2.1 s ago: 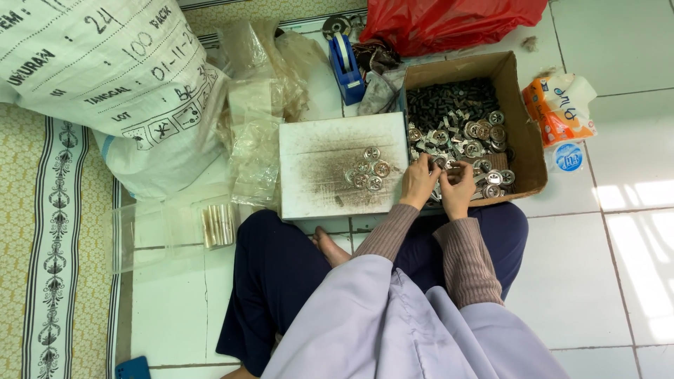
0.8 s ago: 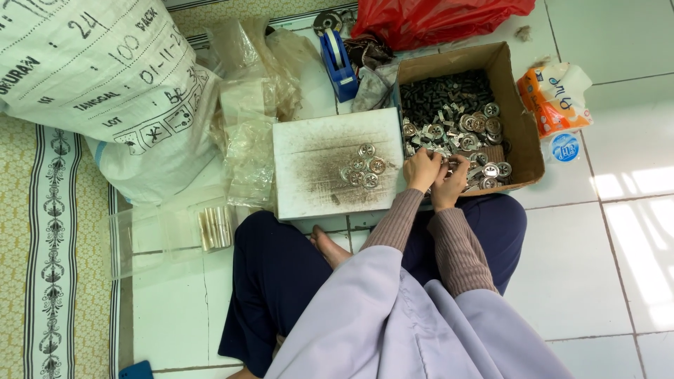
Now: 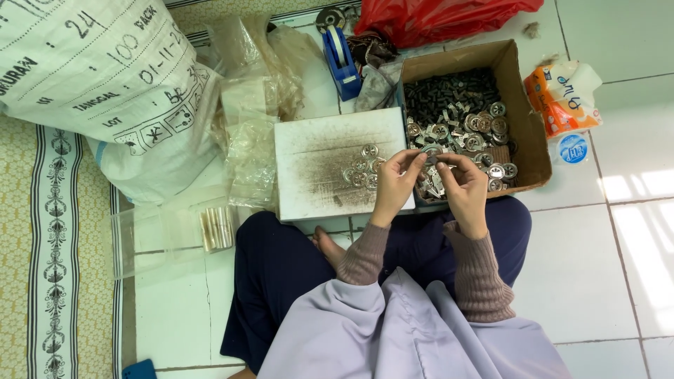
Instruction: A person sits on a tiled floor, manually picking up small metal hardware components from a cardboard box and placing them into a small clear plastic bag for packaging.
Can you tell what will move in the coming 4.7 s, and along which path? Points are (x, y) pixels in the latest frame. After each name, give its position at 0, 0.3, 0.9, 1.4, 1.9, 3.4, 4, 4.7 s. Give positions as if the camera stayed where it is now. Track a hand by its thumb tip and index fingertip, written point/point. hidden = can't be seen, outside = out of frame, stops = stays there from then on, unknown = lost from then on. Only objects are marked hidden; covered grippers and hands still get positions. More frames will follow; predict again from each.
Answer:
round silver metal disc: (433, 164) (427, 156) (426, 168) (417, 167) (420, 171) (420, 177) (417, 174) (373, 159)
left hand: (426, 156)/(428, 154) (424, 163)/(421, 166) (421, 170)/(421, 168) (406, 168)/(409, 164) (411, 176)/(411, 169) (417, 179)/(412, 178) (409, 183)/(406, 188) (369, 162)/(361, 150)
right hand: (440, 165)/(437, 159) (441, 164)/(433, 159) (440, 169)/(434, 165) (415, 189)/(415, 179) (421, 187)/(425, 179) (426, 179)/(427, 184) (426, 182)/(426, 183) (447, 148)/(451, 151)

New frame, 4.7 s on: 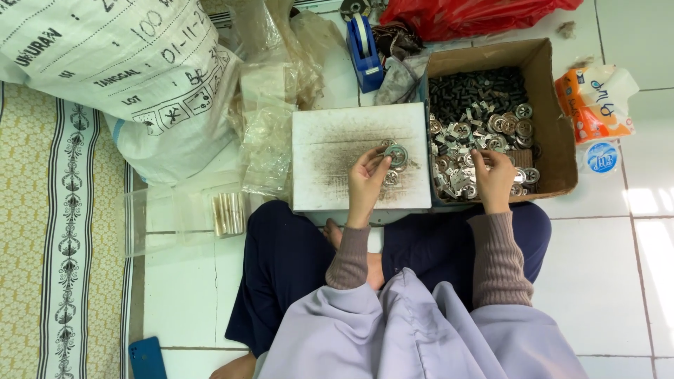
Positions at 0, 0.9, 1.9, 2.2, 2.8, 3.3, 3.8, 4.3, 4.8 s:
round silver metal disc: (395, 156) (367, 158) stops
left hand: (392, 158)/(384, 145) (365, 158)/(361, 154) (457, 163)/(464, 142) (450, 163)/(449, 156) (460, 162)/(463, 153) (465, 151)/(469, 148) (469, 154)/(471, 145) (378, 160)/(366, 143) (383, 170)/(381, 153)
right hand: (472, 149)/(476, 153) (375, 157)/(377, 154) (465, 162)/(474, 152) (454, 176)/(461, 156) (468, 155)/(470, 149) (483, 151)/(483, 144) (474, 155)/(481, 145) (398, 157)/(398, 148) (391, 165)/(387, 148)

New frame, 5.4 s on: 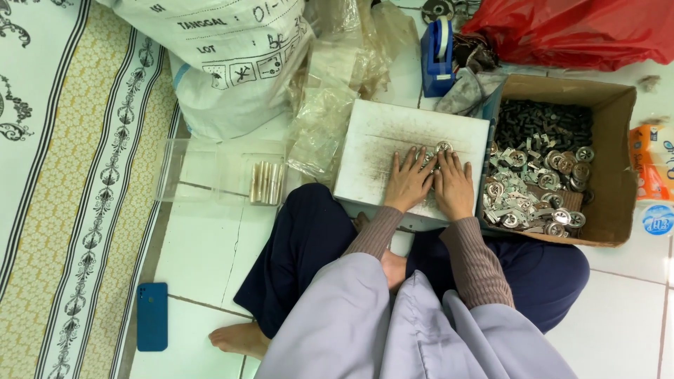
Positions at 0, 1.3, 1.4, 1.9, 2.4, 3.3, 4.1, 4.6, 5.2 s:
small clear plastic bag: hidden (311, 137) (311, 138) (310, 149) (396, 131) (405, 168) (322, 142) (316, 108) (374, 145)
left hand: (434, 176)/(438, 157) (303, 151)/(288, 142) (305, 147)/(299, 142) (298, 141)/(293, 136) (393, 161)/(388, 143) (410, 186)/(401, 185) (320, 139)/(316, 134) (284, 101)/(276, 97) (409, 150)/(406, 149)
right hand: (435, 171)/(438, 151) (318, 157)/(318, 144) (318, 157)/(317, 143) (309, 167)/(310, 131) (401, 148)/(397, 137) (407, 191)/(397, 183) (406, 166)/(418, 145) (405, 167)/(412, 155) (446, 157)/(442, 155)

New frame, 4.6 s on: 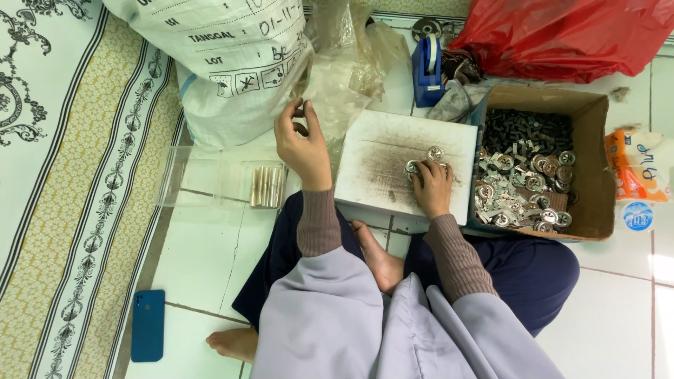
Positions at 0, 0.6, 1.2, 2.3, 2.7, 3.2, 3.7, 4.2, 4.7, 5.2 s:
small clear plastic bag: (335, 112) (381, 153) (389, 157) (374, 156) (371, 138) (390, 151) (392, 141) (351, 144) (381, 173) (383, 173)
round silver metal disc: (417, 179) (417, 179) (417, 179) (417, 179) (417, 179) (417, 179) (417, 179) (417, 173) (429, 169) (430, 164)
round silver metal disc: hidden hidden hidden (448, 169) (449, 170) (431, 167) (425, 155) hidden hidden hidden
left hand: (305, 105)/(297, 101) (415, 157)/(412, 157) (420, 168)/(416, 165) (369, 135)/(371, 134) (369, 123)/(369, 119) (423, 162)/(421, 158) (420, 150)/(418, 146) (346, 126)/(345, 121) (417, 165)/(414, 162) (417, 161)/(415, 157)
right hand: (411, 174)/(417, 163) (451, 164)/(447, 162) (423, 174)/(428, 163) (453, 172)/(458, 169) (454, 171)/(460, 169) (437, 163)/(438, 164) (422, 157)/(425, 153) (417, 187)/(409, 173) (426, 171)/(426, 168) (439, 164)/(440, 151)

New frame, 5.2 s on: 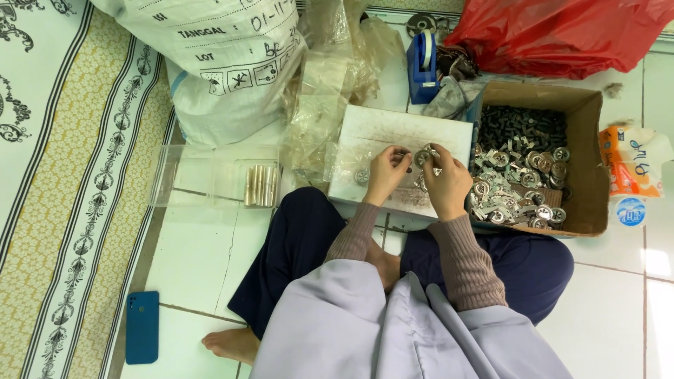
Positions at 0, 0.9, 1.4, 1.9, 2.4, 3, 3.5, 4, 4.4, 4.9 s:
small clear plastic bag: (377, 168) (383, 156) (389, 166) (385, 168) (381, 165) (348, 130) (372, 136) (377, 139) (411, 153) (390, 147)
round silver metal disc: (422, 183) (422, 179) (437, 166) (433, 161) (426, 161) hidden hidden hidden hidden hidden
round silver metal disc: hidden hidden hidden hidden (443, 165) (456, 159) (456, 160) (453, 161) (448, 144) hidden
left hand: (411, 155)/(409, 152) (374, 131)/(373, 128) (413, 153)/(410, 148) (424, 163)/(421, 159) (416, 155)/(414, 152) (345, 124)/(344, 121) (340, 117)/(340, 119) (366, 111)/(366, 108) (404, 135)/(403, 131) (366, 121)/(365, 118)
right hand: (433, 158)/(433, 145) (420, 187)/(417, 176) (442, 165)/(441, 161) (438, 168)/(438, 159) (433, 167)/(439, 154) (455, 158)/(461, 154) (457, 155)/(462, 151) (454, 157)/(459, 151) (454, 141)/(468, 132) (449, 140)/(447, 129)

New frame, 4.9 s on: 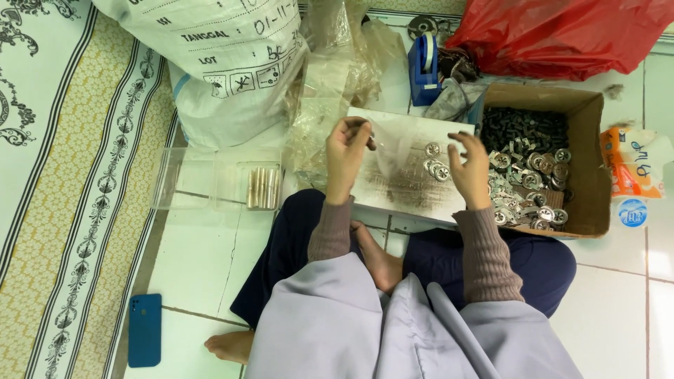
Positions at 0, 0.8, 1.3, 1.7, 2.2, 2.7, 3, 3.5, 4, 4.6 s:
small clear plastic bag: (392, 153) (380, 162) (401, 165) (397, 165) (375, 148) (405, 169) (405, 167) (372, 150) (396, 148) (399, 155)
round silver metal disc: (432, 149) (432, 149) (432, 149) (432, 149) (432, 149) (432, 149) (432, 149) (432, 150) (436, 146) (442, 140)
round silver metal disc: (441, 173) (443, 169) (455, 158) (435, 158) (461, 159) (423, 155) hidden hidden hidden hidden
round silver metal disc: (431, 165) (431, 165) (431, 165) (431, 165) (431, 165) (431, 165) (431, 165) (429, 166) (428, 166) (442, 152)
left hand: (368, 127)/(367, 124) (394, 139)/(394, 136) (417, 152)/(417, 147) (414, 152)/(413, 147) (351, 131)/(352, 129) (404, 148)/(402, 144) (389, 143)/(389, 141) (356, 125)/(358, 124) (385, 134)/(386, 132) (386, 137)/(387, 135)
right hand: (451, 145)/(448, 135) (443, 173)/(444, 163) (470, 156)/(470, 143) (443, 157)/(438, 149) (473, 151)/(472, 145) (429, 147)/(433, 143) (447, 140)/(449, 126) (427, 173)/(419, 150) (423, 173)/(429, 163) (446, 144)/(448, 139)

